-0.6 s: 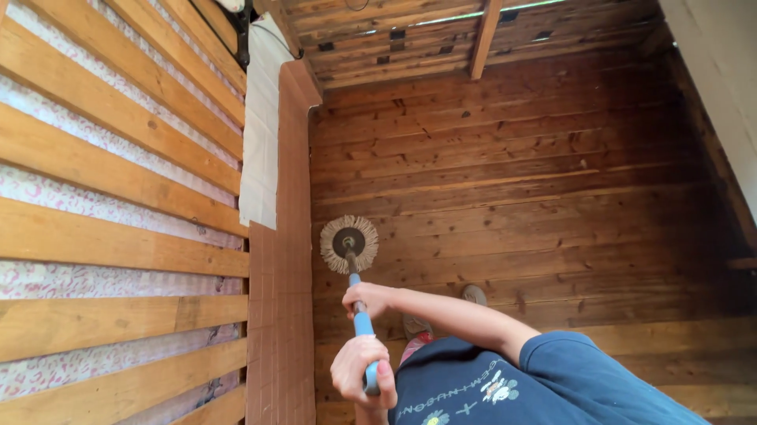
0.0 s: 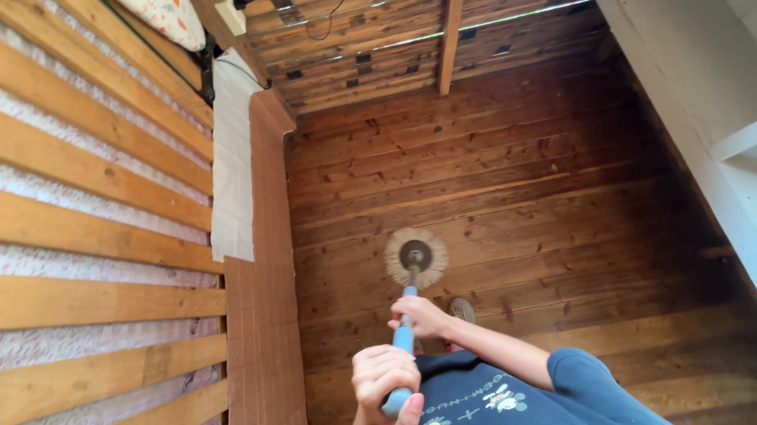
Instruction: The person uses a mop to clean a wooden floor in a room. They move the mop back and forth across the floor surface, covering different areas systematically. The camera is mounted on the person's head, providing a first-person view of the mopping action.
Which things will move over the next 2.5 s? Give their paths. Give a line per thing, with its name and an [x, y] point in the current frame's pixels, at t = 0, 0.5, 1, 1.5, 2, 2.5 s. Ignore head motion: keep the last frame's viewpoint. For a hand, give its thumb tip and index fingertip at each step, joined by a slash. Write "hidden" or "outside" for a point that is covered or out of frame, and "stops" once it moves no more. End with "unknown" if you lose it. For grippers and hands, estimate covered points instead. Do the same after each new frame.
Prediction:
round string mop with blue handle: [412, 279] [517, 241] [566, 221] [517, 237] [410, 255] [375, 209]
left hand: [425, 399]/[414, 396] [498, 315]/[500, 314] [550, 305]/[541, 306] [488, 294]/[486, 303] [420, 380]/[427, 365] [408, 291]/[413, 295]
right hand: [394, 327]/[401, 321] [474, 265]/[482, 268] [522, 255]/[530, 257] [472, 258]/[478, 261] [394, 296]/[406, 294] [380, 277]/[368, 243]

